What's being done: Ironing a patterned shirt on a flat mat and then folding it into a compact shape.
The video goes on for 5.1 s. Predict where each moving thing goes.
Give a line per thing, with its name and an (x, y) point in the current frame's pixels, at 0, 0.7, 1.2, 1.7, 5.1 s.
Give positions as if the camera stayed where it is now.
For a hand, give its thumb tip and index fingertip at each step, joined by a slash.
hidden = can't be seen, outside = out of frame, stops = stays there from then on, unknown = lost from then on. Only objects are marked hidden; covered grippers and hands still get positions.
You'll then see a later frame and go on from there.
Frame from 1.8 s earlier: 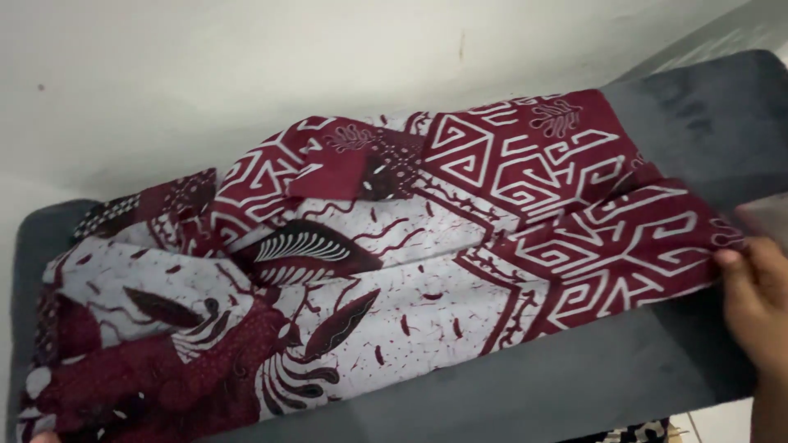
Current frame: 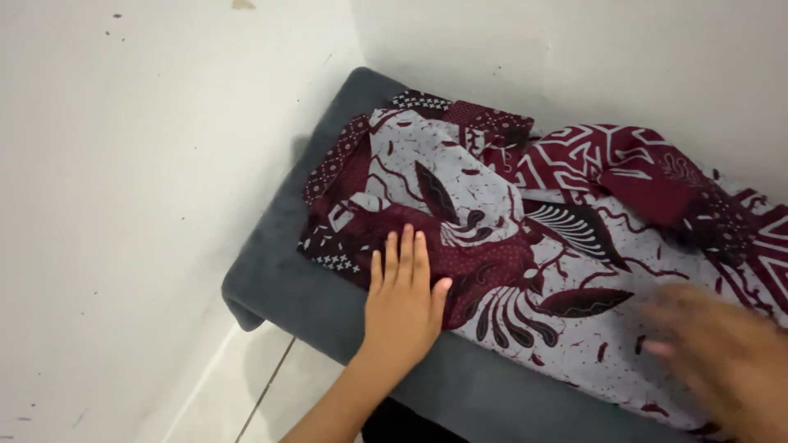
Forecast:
maroon and white patterned shirt: (603, 277) (594, 278) (582, 299) (614, 279) (570, 287)
left hand: (445, 280)/(415, 232) (368, 241)/(334, 202) (355, 242)/(334, 209) (341, 260)/(340, 215) (296, 241)/(291, 220)
right hand: (619, 349)/(602, 308) (385, 216)/(351, 197) (432, 165)/(446, 149) (561, 372)/(596, 362) outside

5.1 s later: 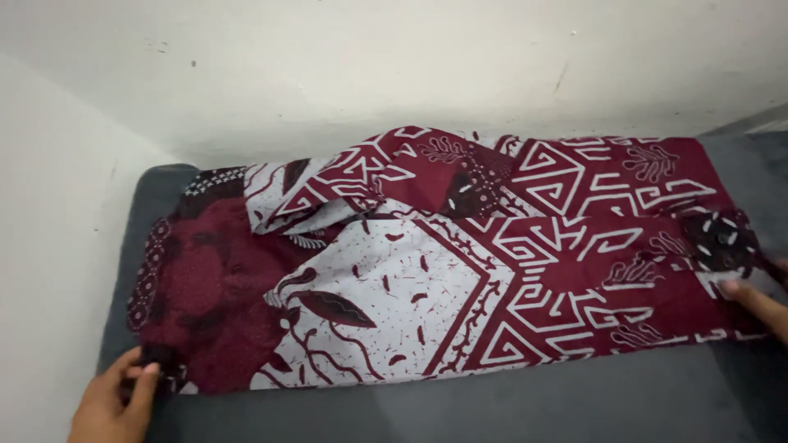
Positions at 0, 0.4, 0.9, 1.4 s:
maroon and white patterned shirt: (425, 265) (435, 272) (433, 288) (413, 299)
left hand: (150, 369)/(141, 350) (226, 278)/(224, 229) (289, 272)/(274, 204) (207, 170)/(215, 156)
right hand: (717, 288)/(766, 260) (570, 220)/(584, 195) (479, 114)/(467, 109) (493, 146)/(468, 205)

